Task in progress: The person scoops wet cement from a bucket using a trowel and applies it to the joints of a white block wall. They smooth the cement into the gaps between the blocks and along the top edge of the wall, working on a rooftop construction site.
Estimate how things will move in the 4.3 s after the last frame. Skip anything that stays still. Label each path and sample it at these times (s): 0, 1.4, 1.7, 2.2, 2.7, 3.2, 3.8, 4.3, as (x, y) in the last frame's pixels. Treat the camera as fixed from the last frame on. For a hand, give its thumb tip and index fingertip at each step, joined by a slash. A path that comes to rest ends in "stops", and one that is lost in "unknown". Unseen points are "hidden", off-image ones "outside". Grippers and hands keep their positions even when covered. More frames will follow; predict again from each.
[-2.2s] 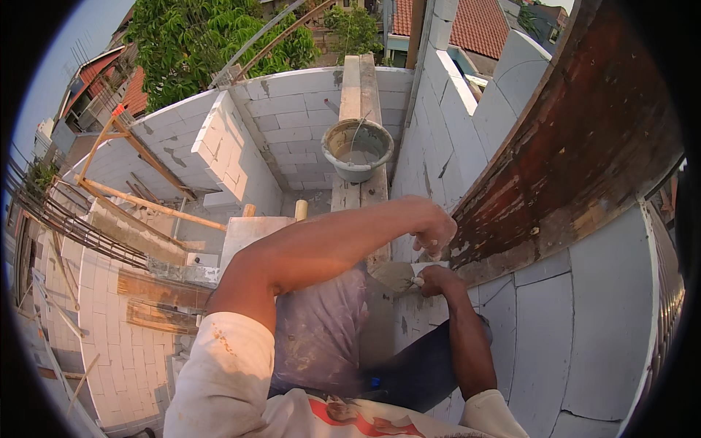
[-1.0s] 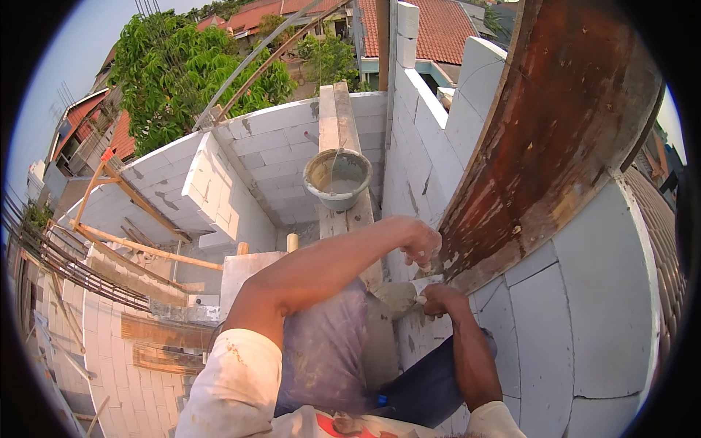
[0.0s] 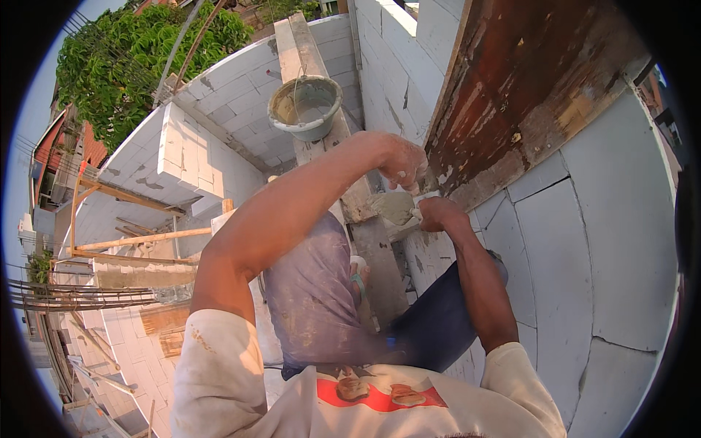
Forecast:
right hand: (428, 224)/(426, 217) (433, 230)/(431, 226) (433, 231)/(430, 226) (431, 235)/(433, 233) (430, 232)/(435, 232) (430, 237)/(435, 231) stops

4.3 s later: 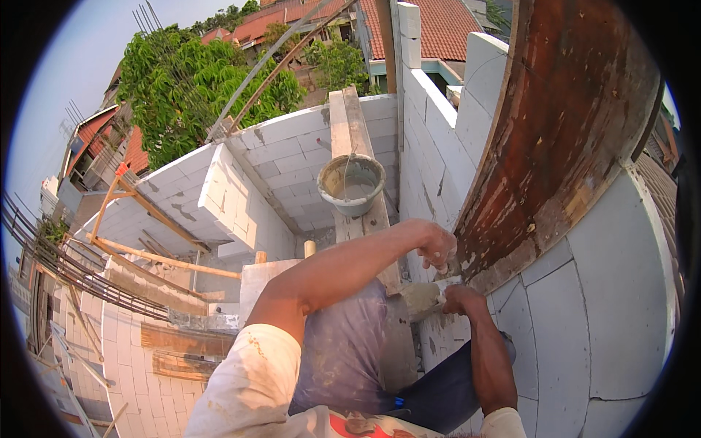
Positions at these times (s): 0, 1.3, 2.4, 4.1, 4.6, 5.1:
cement trowel: (426, 297) (427, 296) (428, 293) (432, 295) (434, 293) (455, 300)
left hand: (440, 269)/(436, 263) (435, 268)/(442, 263) (453, 272)/(439, 272) (435, 275)/(440, 269) (437, 273)/(440, 266) (456, 275)/(457, 267)
right hand: (448, 311)/(453, 307) (447, 311)/(446, 304) (446, 309)/(445, 302) (450, 310)/(450, 303) (453, 314)/(452, 307) (473, 322)/(472, 319)

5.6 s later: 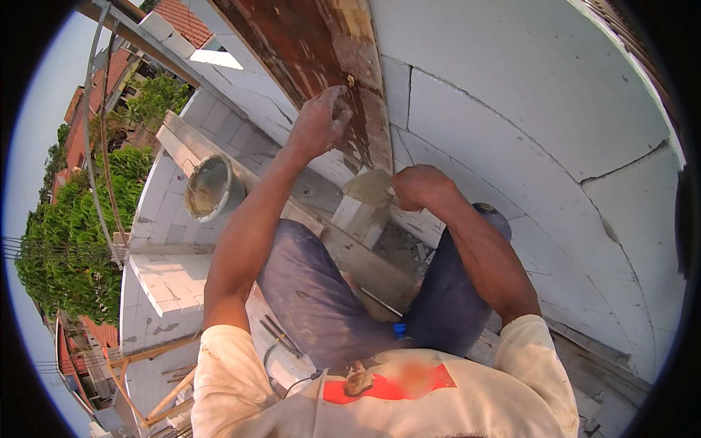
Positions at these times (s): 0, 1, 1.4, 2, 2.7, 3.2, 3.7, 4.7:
cement trowel: (375, 188) (374, 194) (376, 196) (354, 202) (334, 207) (338, 204) stops
left hand: (348, 114)/(344, 89) (339, 103)/(324, 72) (360, 155)/(352, 152) (314, 171)/(314, 172) (288, 191)/(291, 181) (295, 182)/(296, 170) stops
right hand: (412, 201)/(408, 197) (410, 205)/(411, 195) (407, 206)/(406, 189) (380, 204)/(372, 189) (358, 207)/(351, 196) (364, 204)/(360, 192) stops

